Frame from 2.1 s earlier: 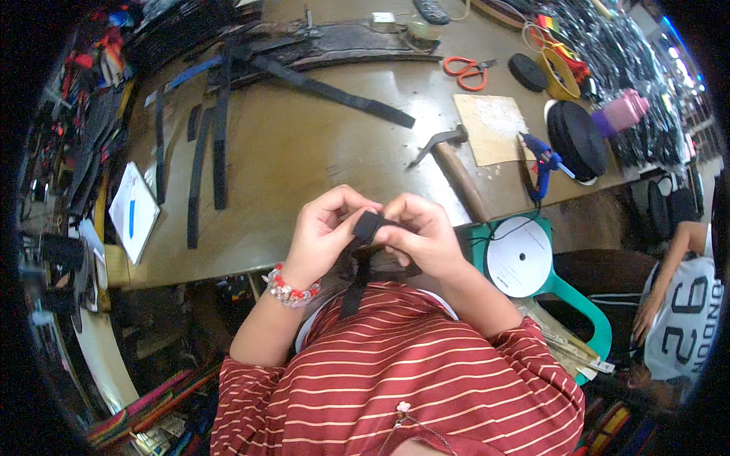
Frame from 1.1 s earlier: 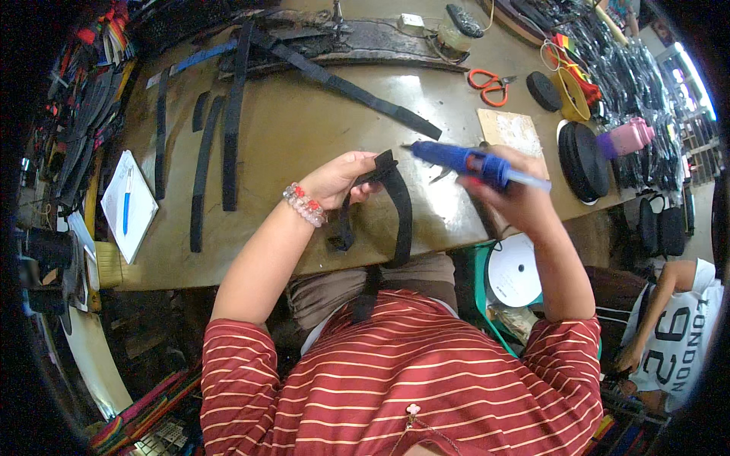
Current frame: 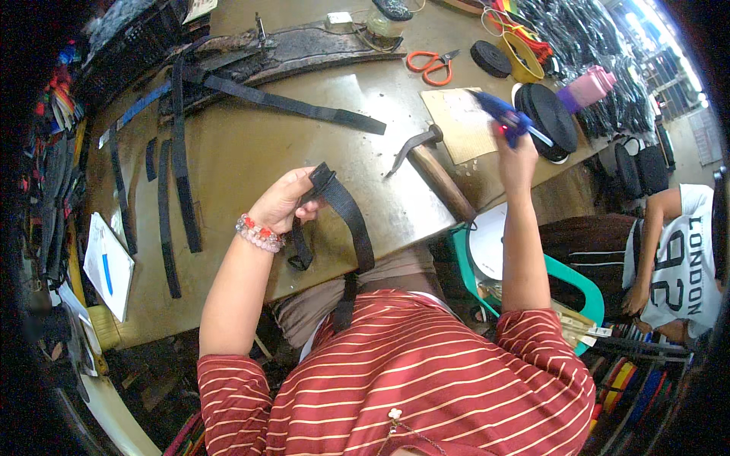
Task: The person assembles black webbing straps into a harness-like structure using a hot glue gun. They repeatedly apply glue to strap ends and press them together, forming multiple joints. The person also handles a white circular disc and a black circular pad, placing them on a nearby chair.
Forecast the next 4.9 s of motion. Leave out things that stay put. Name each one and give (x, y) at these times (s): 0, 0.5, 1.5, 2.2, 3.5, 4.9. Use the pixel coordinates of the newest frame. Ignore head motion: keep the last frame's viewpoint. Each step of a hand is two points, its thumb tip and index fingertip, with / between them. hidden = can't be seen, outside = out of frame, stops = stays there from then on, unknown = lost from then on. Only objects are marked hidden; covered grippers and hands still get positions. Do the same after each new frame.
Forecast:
black webbing strap assembly with triangular rings: (333, 192) (348, 212) (366, 250) (331, 200) (308, 203) (328, 201)
blue hot glue gun: (506, 116) (509, 148) stops
hammer with wooden handle: (433, 170) (433, 170) (433, 170) (430, 153) (341, 220) (372, 206)
left hand: (317, 170)/(328, 179) (330, 190)/(333, 196) (351, 253)/(322, 245) (328, 187)/(315, 182) (302, 184)/(299, 182) (307, 187)/(301, 182)
right hand: (492, 124)/(501, 124) (392, 231)/(381, 227) (376, 263)/(378, 260) (439, 189)/(438, 151) (350, 255)/(323, 218) (381, 235)/(364, 198)

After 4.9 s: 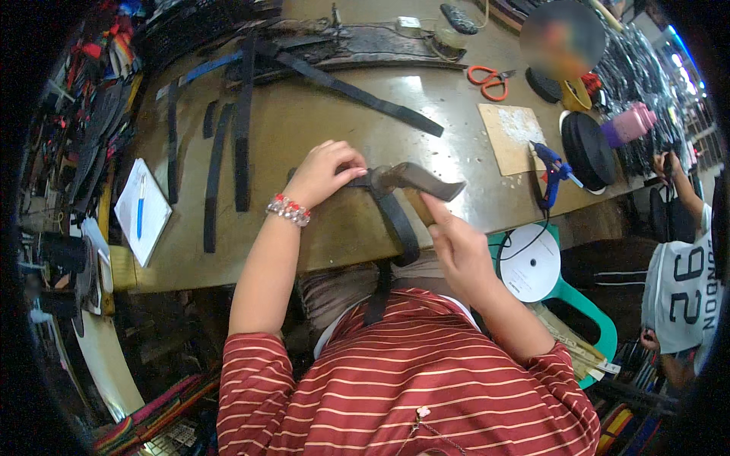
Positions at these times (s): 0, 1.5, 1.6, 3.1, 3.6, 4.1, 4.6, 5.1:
black webbing strap assembly with triangular rings: (379, 189) (355, 130) (354, 129) (364, 156) stops
hammer with wooden handle: (427, 194) (476, 151) stops
left hand: (361, 172)/(357, 167) (322, 96)/(319, 72) (322, 95)/(320, 72) (354, 138)/(343, 109) unknown
right hand: (429, 224)/(419, 187) (417, 261)/(399, 240) (421, 267)/(403, 250) (408, 300)/(413, 288) (407, 299)/(411, 292) (406, 299)/(409, 293) (402, 294)/(407, 290) (403, 291)/(403, 291)

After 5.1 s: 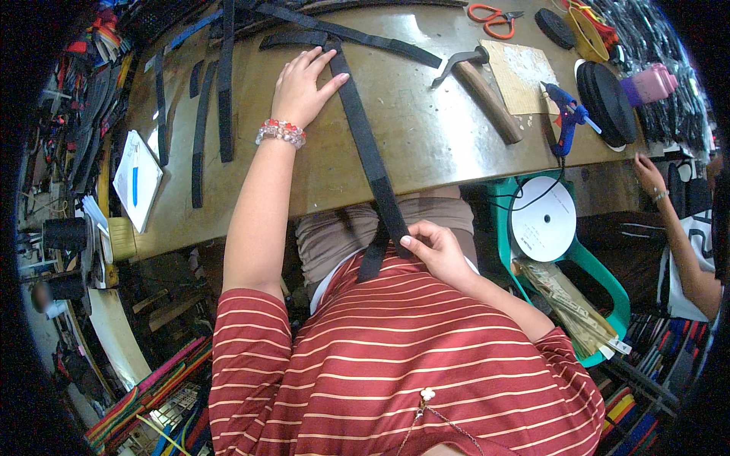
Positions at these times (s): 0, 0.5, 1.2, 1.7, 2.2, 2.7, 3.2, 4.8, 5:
black webbing strap assembly with triangular rings: (348, 93) (348, 93) (348, 94) (345, 82) (350, 94) (352, 128) (351, 132) (339, 122) (347, 123)
black webbing strap with velcro end: (200, 132) (200, 132) (200, 132) (200, 132) (200, 132) (200, 132) (204, 104) (498, 102) (434, 103)
right hand: (401, 240)/(402, 240) (398, 242)/(404, 249) (398, 244)/(401, 242) (398, 245)/(414, 253) (382, 198)/(389, 193) (567, 138)/(579, 157) (438, 103)/(448, 98) (447, 94)/(440, 82) (425, 108)/(444, 100)

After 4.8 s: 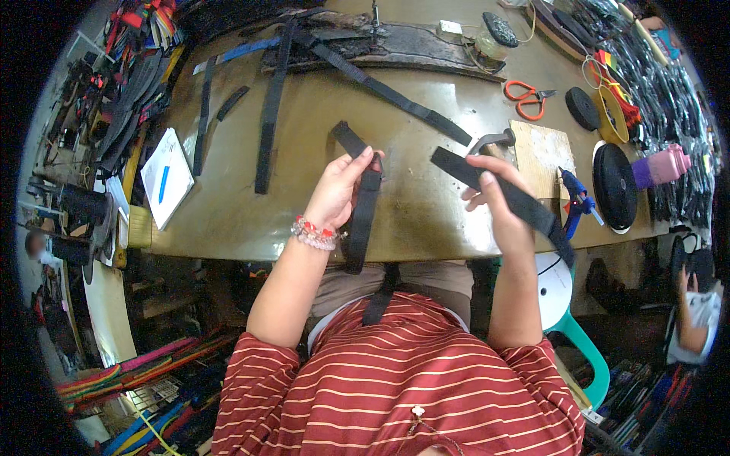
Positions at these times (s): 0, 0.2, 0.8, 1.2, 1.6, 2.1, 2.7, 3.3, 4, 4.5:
black webbing strap assembly with triangular rings: (370, 182) (378, 190) (370, 205) (371, 191) (380, 199) (366, 205) (375, 203) (389, 201) (400, 204) (363, 205)
black webbing strap with velcro end: (513, 197) (458, 192) (458, 186) (442, 205) (437, 212) (429, 220) (429, 220) (440, 211) (431, 199) (428, 206)
left hand: (374, 154)/(379, 157) (372, 170)/(388, 173) (367, 178)/(373, 172) (376, 184)/(370, 183) (380, 182)/(371, 196) (367, 187)/(358, 198) (378, 185)/(372, 193) (383, 190)/(391, 187) (400, 193)/(399, 186) (354, 179)/(373, 181)
right hand: (470, 180)/(467, 166) (449, 191)/(467, 185) (417, 184)/(417, 178) (395, 195)/(393, 195) (387, 208)/(386, 207) (370, 212)/(367, 211) (385, 217)/(380, 211) (387, 217)/(391, 219) (412, 219)/(420, 217) (469, 224)/(458, 203)

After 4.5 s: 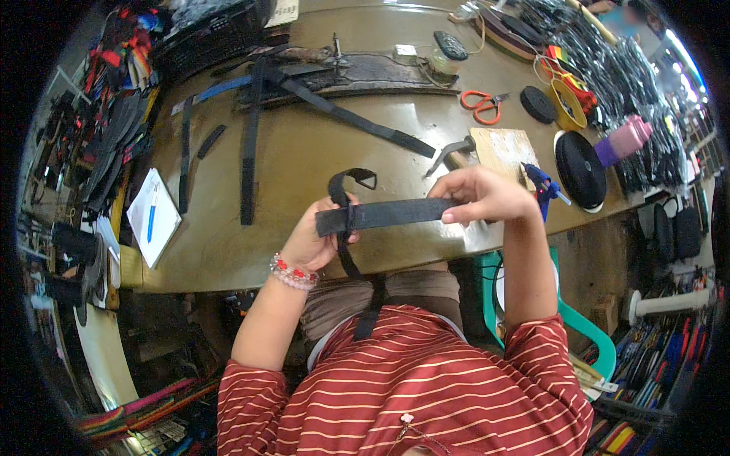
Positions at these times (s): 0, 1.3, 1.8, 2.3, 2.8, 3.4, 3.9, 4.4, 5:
black webbing strap assembly with triangular rings: (343, 222) (350, 204) (355, 208) (358, 211) (355, 209) (339, 234) (354, 233) (369, 238) (354, 219)
black webbing strap with velcro end: (401, 212) (421, 180) (416, 177) (420, 176) (416, 179) (392, 232) (406, 246) (417, 251) (398, 236)
blue hot glue gun: (544, 186) (552, 177) (440, 199) (432, 199) (551, 191) (543, 194) stops
left hand: (332, 200)/(349, 199) (343, 192)/(350, 186) (347, 192)/(347, 191) (349, 195)/(351, 193) (348, 189)/(360, 191) (351, 238)/(350, 226) (372, 240)/(363, 235) (383, 246)/(374, 238) (360, 210)/(339, 207)
right hand: (442, 224)/(430, 208) (541, 190)/(552, 189) (435, 228)/(448, 210) (422, 218)/(445, 205) (538, 197)/(550, 199) (394, 232)/(397, 230) (410, 246)/(414, 251) (403, 259)/(412, 256) (473, 191)/(470, 157)

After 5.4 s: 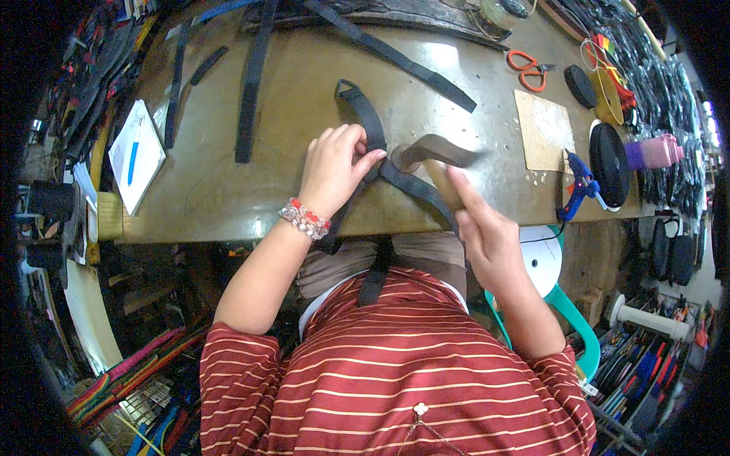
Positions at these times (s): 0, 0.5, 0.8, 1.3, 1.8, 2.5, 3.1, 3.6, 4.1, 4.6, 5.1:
black webbing strap assembly with triangular rings: (374, 165) (375, 164) (374, 162) (348, 134) (335, 133) (344, 132) (340, 132) (341, 130) (337, 130) (338, 149) (338, 149)
black webbing strap with velcro end: (433, 197) (433, 197) (445, 214) (447, 160) (420, 155) (430, 164) (434, 154) stops
blue hot glue gun: (582, 181) (582, 181) (582, 181) (602, 161) (527, 151) (488, 207) (411, 130) (454, 140) (530, 111) (586, 172) (586, 172)
hammer with wooden handle: (440, 177) (426, 193) (499, 99) (496, 111) stops
short black velcro strip: (208, 64) (208, 64) (208, 64) (208, 64) (208, 64) (208, 64) (208, 64) (208, 64) (208, 64) (234, 49) (269, 33)
left hand: (380, 155)/(359, 150) (378, 146)/(360, 135) (381, 232)/(392, 183) (369, 186)/(365, 142) (345, 162)/(349, 149) (343, 170)/(379, 152) (348, 161)/(353, 149) (347, 161)/(352, 148) (348, 161)/(353, 150) (240, 53)/(235, 49) (258, 55)/(259, 45)
right hand: (450, 218)/(450, 172) (452, 223)/(444, 187) (498, 118)/(496, 94) (589, 160)/(596, 169) (487, 177)/(509, 162) (505, 197)/(503, 185) (405, 151)/(440, 148) (447, 162)/(474, 156) (526, 139)/(529, 120) (557, 203)/(567, 200) (451, 168)/(454, 158)

